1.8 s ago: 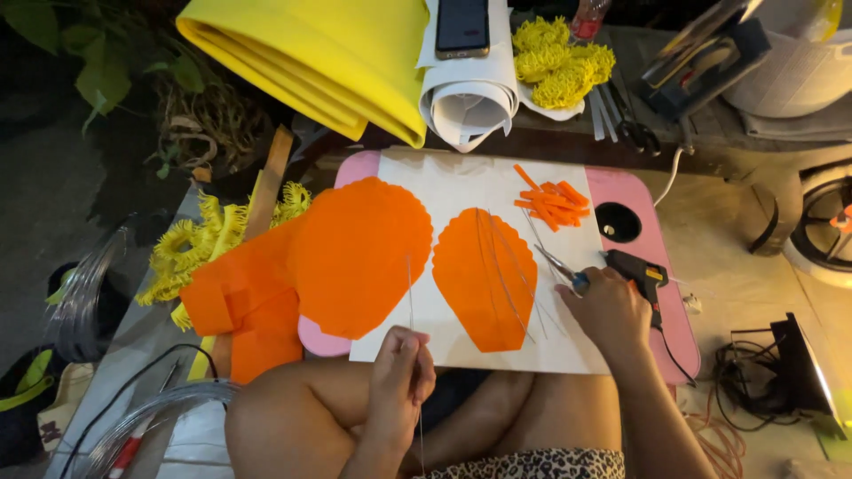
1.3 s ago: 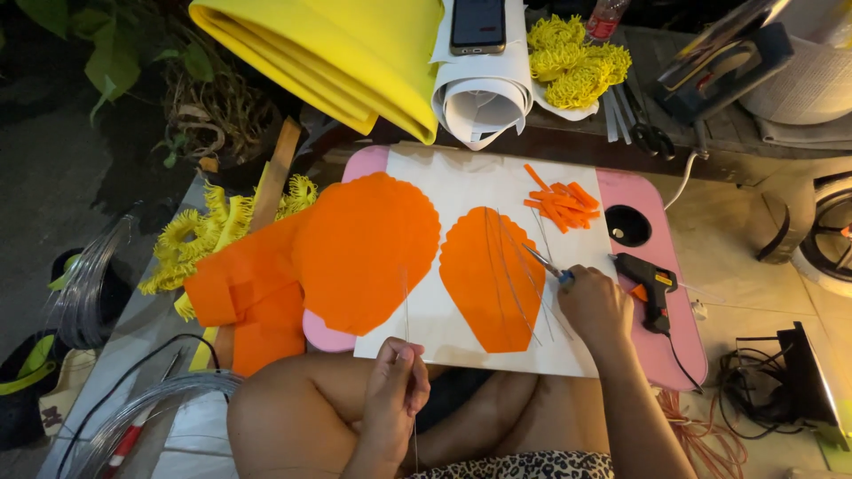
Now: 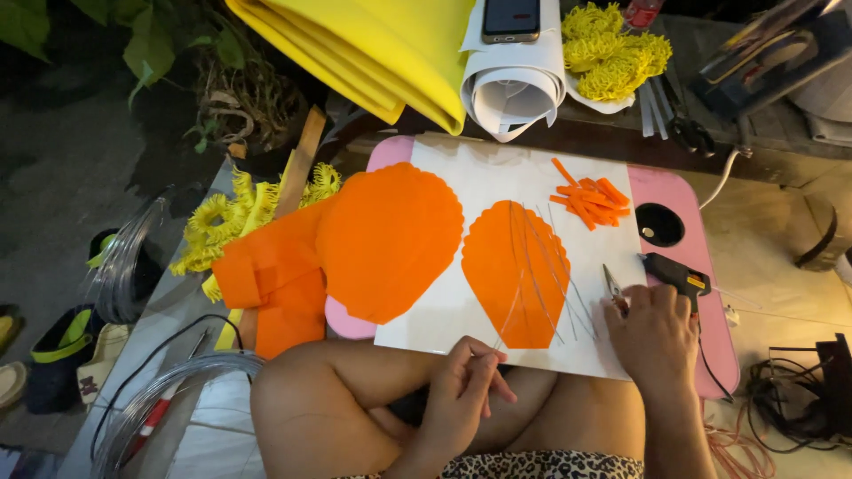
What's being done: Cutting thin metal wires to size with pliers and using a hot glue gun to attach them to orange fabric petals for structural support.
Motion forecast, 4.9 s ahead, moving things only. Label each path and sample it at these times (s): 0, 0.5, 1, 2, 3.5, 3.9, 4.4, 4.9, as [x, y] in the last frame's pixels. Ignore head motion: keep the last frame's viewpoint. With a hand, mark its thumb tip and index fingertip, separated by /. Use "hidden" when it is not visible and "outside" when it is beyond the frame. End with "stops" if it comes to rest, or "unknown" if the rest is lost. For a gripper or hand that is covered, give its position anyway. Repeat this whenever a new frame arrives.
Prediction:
long thin metal wire strands: [495, 351] [523, 354] [530, 359] [544, 350] [523, 340] [529, 341] [530, 343] [538, 344]
left hand: [492, 361]/[500, 364] [514, 373]/[521, 379] [517, 380]/[526, 382] [533, 366]/[542, 363] [516, 353]/[525, 345] [520, 356]/[532, 351] [522, 355]/[533, 355] [515, 362]/[526, 357]
right hand: [609, 304]/[632, 298] [555, 313]/[546, 306] [559, 312]/[550, 305] [563, 333]/[563, 327] [540, 329]/[536, 323] [551, 326]/[548, 320] [542, 331]/[540, 331] [584, 311]/[582, 310]

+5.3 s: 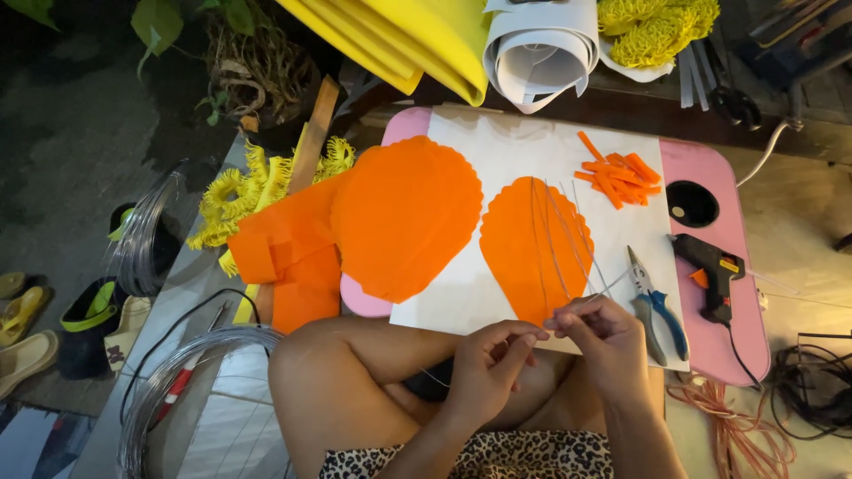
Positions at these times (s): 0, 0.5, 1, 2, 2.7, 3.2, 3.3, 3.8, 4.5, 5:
left hand: [529, 341]/[542, 339] [530, 344]/[543, 333] [522, 337]/[532, 329] [515, 343]/[529, 336] [519, 345]/[530, 337] [519, 348]/[532, 345] [520, 349]/[532, 344] [518, 347]/[532, 340] [504, 344]/[520, 344] [531, 343]/[542, 334]
right hand: [565, 321]/[571, 321] [579, 310]/[579, 309] [553, 320]/[551, 312] [557, 321]/[562, 310] [561, 315]/[555, 316] [576, 313]/[566, 326] [576, 315]/[565, 326] [570, 314]/[560, 319] [590, 303]/[582, 309] [590, 314]/[589, 314]

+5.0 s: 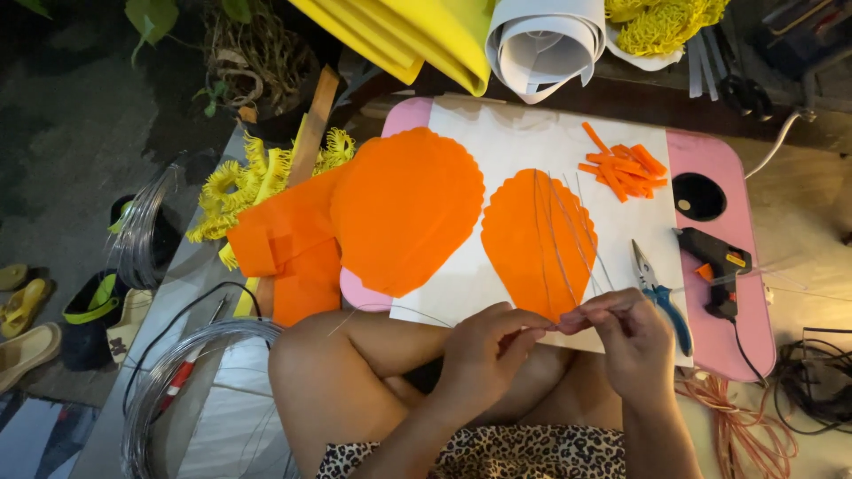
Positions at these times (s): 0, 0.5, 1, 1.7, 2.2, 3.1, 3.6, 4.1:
left hand: [535, 339]/[546, 330] [532, 348]/[542, 332] [526, 346]/[540, 338] [527, 336]/[535, 327] [522, 333]/[528, 322] [511, 346]/[517, 333] [508, 349]/[522, 338] [523, 348]/[542, 335]
right hand: [595, 310]/[594, 310] [606, 303]/[602, 307] [605, 304]/[600, 307] [595, 302]/[587, 304] [603, 300]/[596, 304] [625, 296]/[620, 297] stops

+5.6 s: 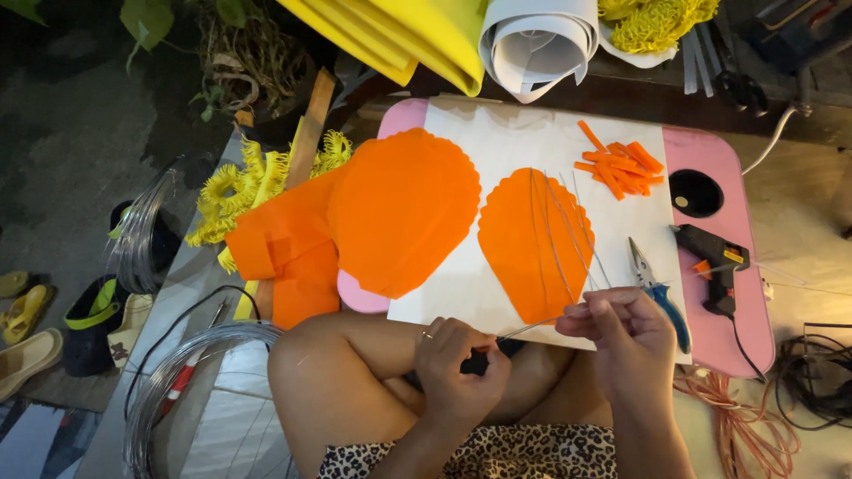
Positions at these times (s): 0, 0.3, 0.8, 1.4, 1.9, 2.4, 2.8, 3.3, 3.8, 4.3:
blue-handled needle-nose pliers: [651, 287] [651, 287] [651, 287] [651, 287] [651, 287] [670, 304] [682, 351] [502, 383] [479, 378] [478, 383]
long thin metal wire strands: [535, 326] [532, 320] [395, 300] [408, 296] [451, 303] [478, 305] [482, 310] [485, 331] [493, 341] [501, 338]
left hand: [493, 349]/[490, 346] [482, 342]/[478, 341] [380, 333]/[374, 323] [385, 341]/[382, 338] [430, 339]/[428, 334] [464, 341]/[461, 336] [471, 344]/[469, 340] [477, 354]/[475, 347] [484, 362]/[480, 357] [486, 364]/[483, 363]
right hand: [599, 303]/[594, 297] [586, 315]/[588, 285] [580, 289]/[579, 258] [540, 251]/[542, 230] [589, 256]/[595, 239] [642, 318]/[682, 300] [670, 365]/[642, 338] [504, 401]/[489, 358] [499, 389]/[486, 349] [498, 386]/[492, 356]

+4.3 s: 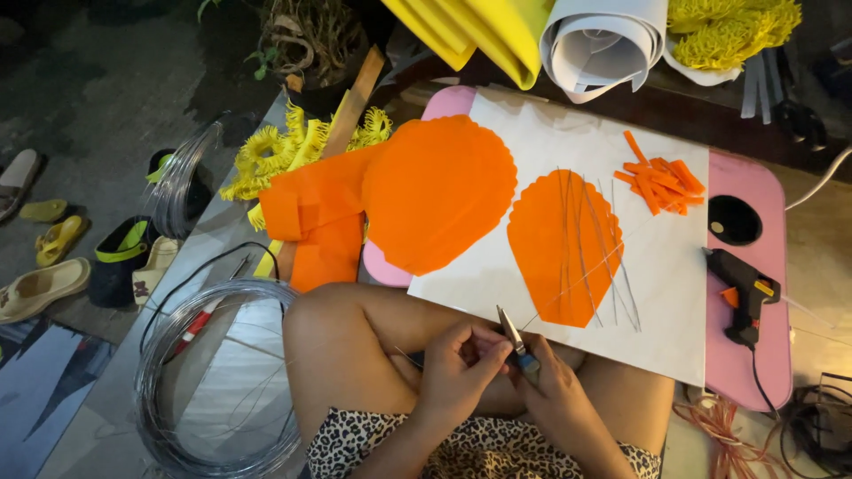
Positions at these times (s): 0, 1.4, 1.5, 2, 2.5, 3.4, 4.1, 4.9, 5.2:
blue-handled needle-nose pliers: [520, 351] [527, 412] [529, 410] [510, 412] [479, 411] [517, 428] [722, 281] [755, 288] [755, 288]
long thin metal wire strands: [524, 327] [502, 390] [483, 398] [497, 295] [551, 238] [557, 255] [561, 265] [623, 295] [605, 283]
left hand: [506, 350]/[503, 348] [485, 425]/[485, 418] [462, 432]/[461, 431] [480, 300]/[487, 296] [547, 236]/[554, 239] [555, 254]/[562, 253] [553, 267]/[562, 265] [610, 310]/[617, 306] [597, 299]/[596, 289]
right hand: [512, 376]/[510, 345] [537, 410]/[538, 396] [548, 411]/[542, 389] [518, 413]/[516, 395] [482, 400]/[485, 386] [511, 437]/[494, 390] [691, 303]/[725, 270] [636, 298]/[639, 292] [621, 297]/[622, 286]

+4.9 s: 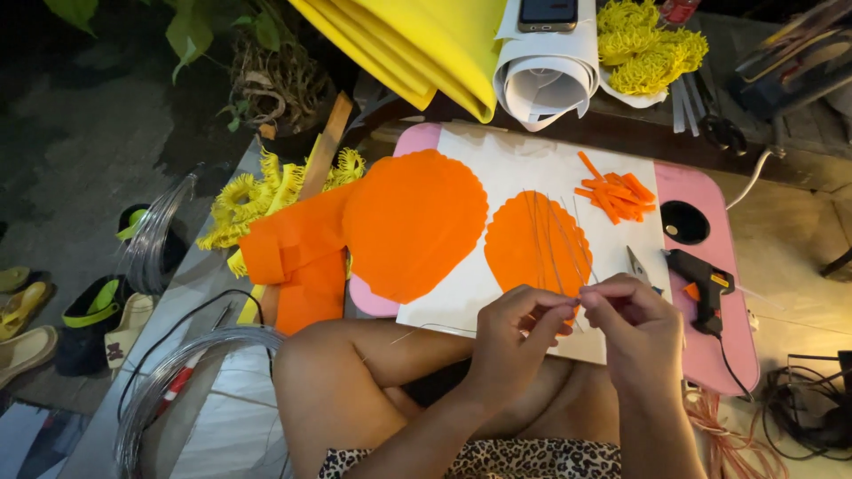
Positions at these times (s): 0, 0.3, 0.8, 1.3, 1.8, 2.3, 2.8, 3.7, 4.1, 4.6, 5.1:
long thin metal wire strands: [576, 301] [560, 292] [550, 308] [573, 301] [604, 313] [602, 327] [598, 341] [587, 337] [586, 336] [584, 334] [576, 327]
left hand: [566, 316]/[571, 311] [552, 307]/[550, 298] [519, 317]/[520, 308] [463, 369]/[487, 365] [483, 399]/[492, 407] [575, 340]/[594, 345] [573, 358]/[592, 366] [565, 366]/[580, 352] [563, 364]/[576, 348] [560, 363]/[576, 349] [556, 357]/[570, 348]
right hand: [590, 303]/[592, 297] [577, 303]/[576, 293] [598, 285]/[599, 281] [649, 258]/[653, 255] [678, 277]/[682, 274] [646, 304]/[646, 299] [631, 323]/[630, 311] [622, 320]/[621, 319] [621, 321]/[614, 321] [619, 316]/[610, 317] [609, 309]/[604, 299]

